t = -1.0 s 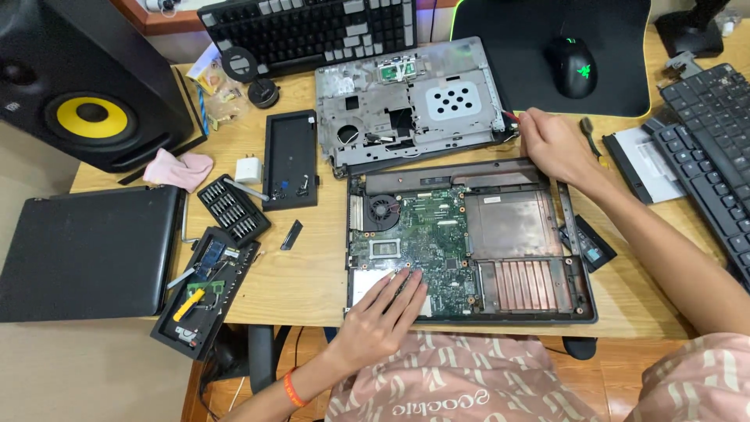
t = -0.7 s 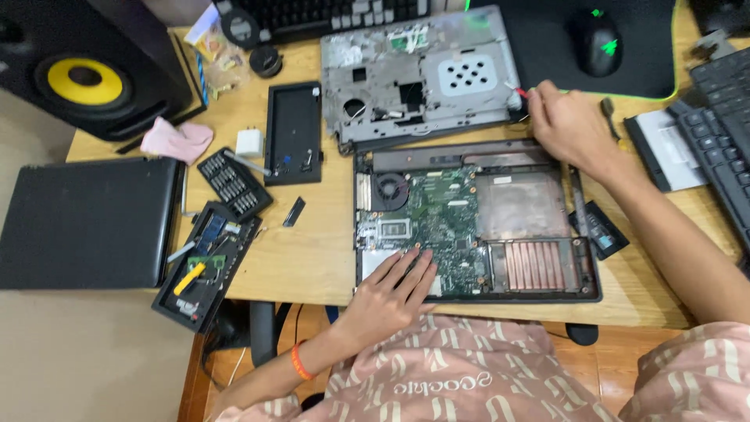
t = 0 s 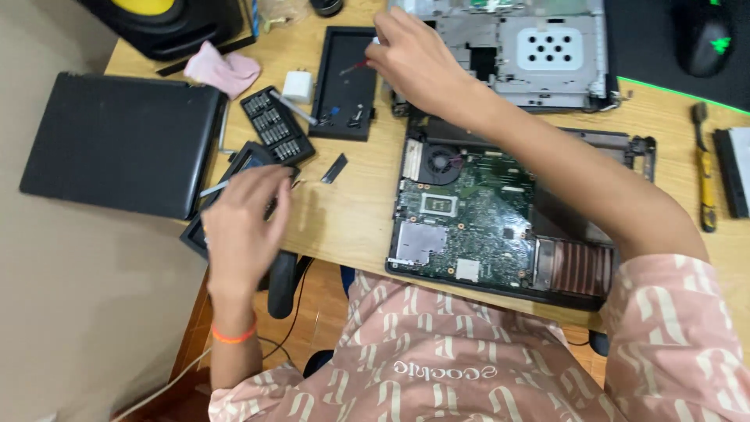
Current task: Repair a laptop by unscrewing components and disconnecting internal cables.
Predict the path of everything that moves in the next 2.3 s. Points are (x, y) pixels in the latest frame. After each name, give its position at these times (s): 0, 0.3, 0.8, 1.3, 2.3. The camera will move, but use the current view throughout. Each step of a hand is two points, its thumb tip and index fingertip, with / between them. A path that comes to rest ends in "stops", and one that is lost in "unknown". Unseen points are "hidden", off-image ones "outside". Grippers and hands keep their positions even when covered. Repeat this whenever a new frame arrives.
small red screwdriver: (361, 63) (333, 75) (340, 76) stops
black screwdriver bit case: (277, 127) (277, 127) (277, 127) (263, 131) (333, 130)
silver screwdriver handle: (293, 108) (293, 108) (284, 118) (267, 115) (441, 92)
left hand: (284, 180)/(285, 172) (225, 195)/(224, 188) (239, 125)/(227, 130) (250, 112)/(246, 114) (311, 153)/(270, 106)
right hand: (371, 69)/(381, 60) (352, 70)/(349, 63) (301, 129)/(312, 121) (302, 122)/(306, 123) (469, 118)/(456, 113)

